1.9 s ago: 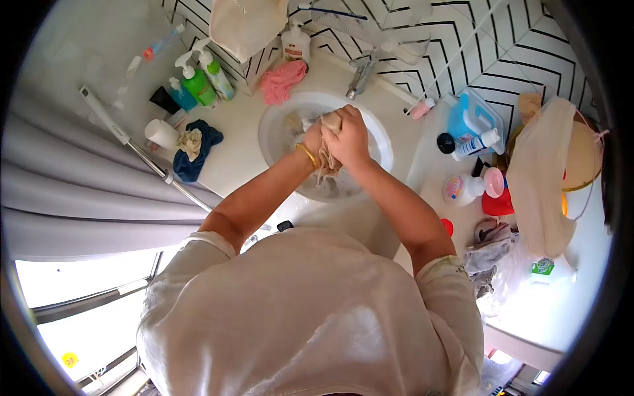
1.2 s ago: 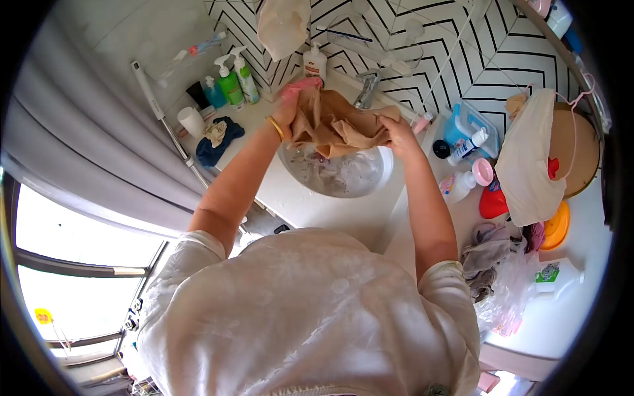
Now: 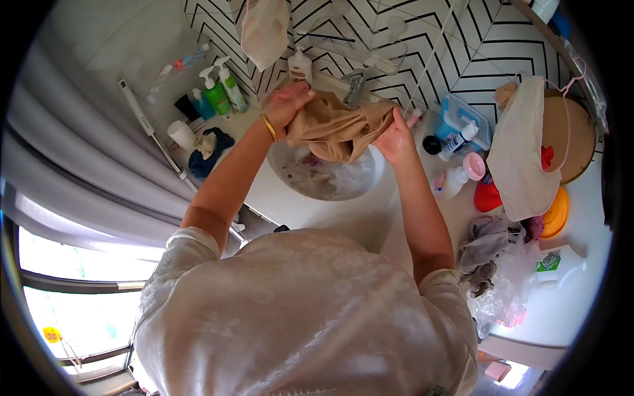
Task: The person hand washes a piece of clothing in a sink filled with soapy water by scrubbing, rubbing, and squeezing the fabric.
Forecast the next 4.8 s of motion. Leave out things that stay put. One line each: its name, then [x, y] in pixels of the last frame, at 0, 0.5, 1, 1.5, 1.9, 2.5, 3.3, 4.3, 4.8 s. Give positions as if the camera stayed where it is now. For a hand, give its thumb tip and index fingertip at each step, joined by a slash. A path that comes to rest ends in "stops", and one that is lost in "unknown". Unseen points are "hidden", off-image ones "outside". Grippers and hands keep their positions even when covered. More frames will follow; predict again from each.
beige garment: [339, 127] [353, 146] [365, 131] [355, 166] [353, 169] [360, 172] [346, 152] [338, 129] [313, 135]
left hand: [312, 92]/[319, 95] [348, 159]/[355, 145] [364, 182]/[355, 125] [346, 150]/[351, 141] [352, 152]/[357, 144] [357, 148]/[359, 131] [347, 146]/[356, 134] [321, 114]/[349, 115] [329, 130]/[339, 126]
right hand: [395, 108]/[376, 102] [377, 98]/[368, 96] [386, 84]/[377, 82] [420, 148]/[414, 141] [427, 229]/[433, 220] [434, 208]/[431, 207] [366, 119]/[351, 127] [348, 120]/[342, 123] [325, 123]/[332, 118]

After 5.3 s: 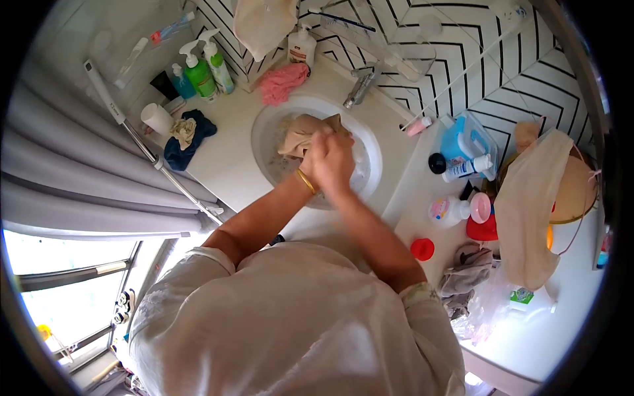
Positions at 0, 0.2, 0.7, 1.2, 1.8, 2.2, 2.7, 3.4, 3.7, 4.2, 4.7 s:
beige garment: [308, 136] [311, 143] [327, 139] [306, 145] [325, 139] [316, 142] [332, 136] [319, 143] [322, 142] [339, 131] [307, 135]
left hand: [328, 132]/[344, 130] [328, 130]/[345, 130] [328, 131]/[345, 130] [327, 134]/[344, 131] [330, 128]/[345, 128] [341, 137]/[352, 134] [329, 126]/[349, 121] [348, 142]/[356, 133] [334, 140]/[346, 132] [319, 110]/[336, 106] [324, 126]/[331, 116]
right hand: [324, 130]/[329, 139] [341, 124]/[343, 130] [317, 139]/[325, 135] [332, 122]/[340, 131] [344, 126]/[345, 134] [340, 122]/[345, 129] [333, 125]/[341, 116] [337, 120]/[352, 114] [352, 118]/[357, 108] [372, 128]/[351, 122] [313, 151]/[319, 150]

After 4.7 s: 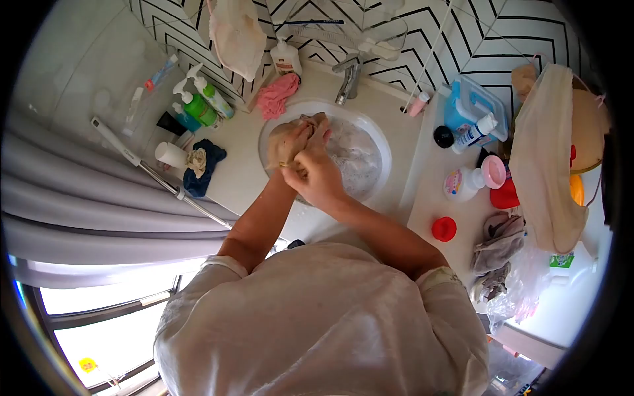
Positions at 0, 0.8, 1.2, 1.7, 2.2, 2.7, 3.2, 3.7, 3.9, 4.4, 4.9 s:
beige garment: [296, 140] [313, 136] [328, 129] [324, 137] [323, 137] [341, 135] [318, 125] [336, 140] [338, 133] [334, 136] [328, 143]
left hand: [312, 127]/[317, 116] [313, 134]/[330, 127] [327, 124]/[343, 120] [342, 135]/[357, 131] [341, 130]/[357, 127] [342, 126]/[358, 124] [347, 159]/[348, 148] [335, 139]/[327, 123] [330, 134]/[332, 120] [336, 145]/[323, 115] [272, 132]/[292, 125]
right hand: [302, 153]/[309, 150] [315, 134]/[321, 136] [335, 121]/[338, 123] [342, 117]/[347, 123] [355, 115]/[356, 124] [358, 118]/[361, 121] [332, 146]/[341, 130] [354, 126]/[339, 135] [348, 131]/[344, 140] [330, 148]/[338, 139] [390, 107]/[379, 104]

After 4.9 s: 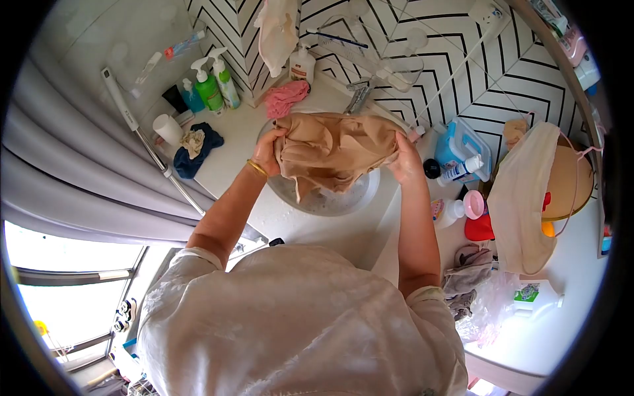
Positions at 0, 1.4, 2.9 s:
left hand: [286, 129]/[304, 128] [316, 142]/[332, 136] [334, 141]/[352, 145]
right hand: [396, 132]/[386, 127] [409, 257]/[421, 250] [345, 143]/[355, 135]

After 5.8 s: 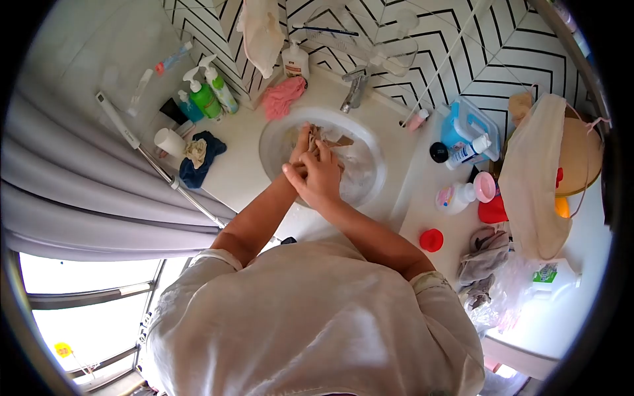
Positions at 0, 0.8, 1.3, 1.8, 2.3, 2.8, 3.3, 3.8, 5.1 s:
beige garment: [318, 143] [337, 161] [347, 165] [356, 160] [349, 167] [354, 172] [342, 149] [331, 169] [335, 176]
left hand: [311, 134]/[326, 134] [315, 128]/[341, 136] [334, 154]/[344, 149] [339, 141]/[352, 141] [335, 141]/[348, 142] [351, 149]/[362, 148] [330, 136]/[342, 134] [330, 149]/[336, 142] [323, 144]/[331, 142]
right hand: [310, 148]/[315, 151] [367, 118]/[349, 123] [380, 160]/[380, 147] [418, 243]/[432, 247] [427, 238]/[437, 246] [366, 136]/[365, 138] [373, 150]/[372, 147] [330, 144]/[334, 143] [336, 130]/[340, 133]

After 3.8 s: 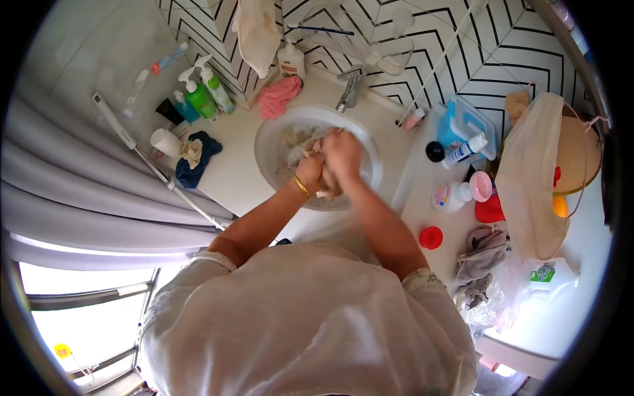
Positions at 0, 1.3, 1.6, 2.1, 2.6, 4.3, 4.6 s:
beige garment: [326, 168] [330, 175] [312, 156] [319, 177] [327, 177] [326, 174] [318, 172]
left hand: [325, 149]/[331, 142] [318, 144]/[326, 142] [312, 132]/[326, 140] [309, 148]/[320, 150] [320, 145]/[328, 149] [324, 144]/[334, 143] [320, 143]/[331, 142]
right hand: [325, 143]/[329, 143] [331, 129]/[335, 133] [314, 150]/[318, 152] [320, 142]/[323, 147] [335, 140]/[338, 148] [333, 120]/[338, 125] [317, 139]/[324, 141]

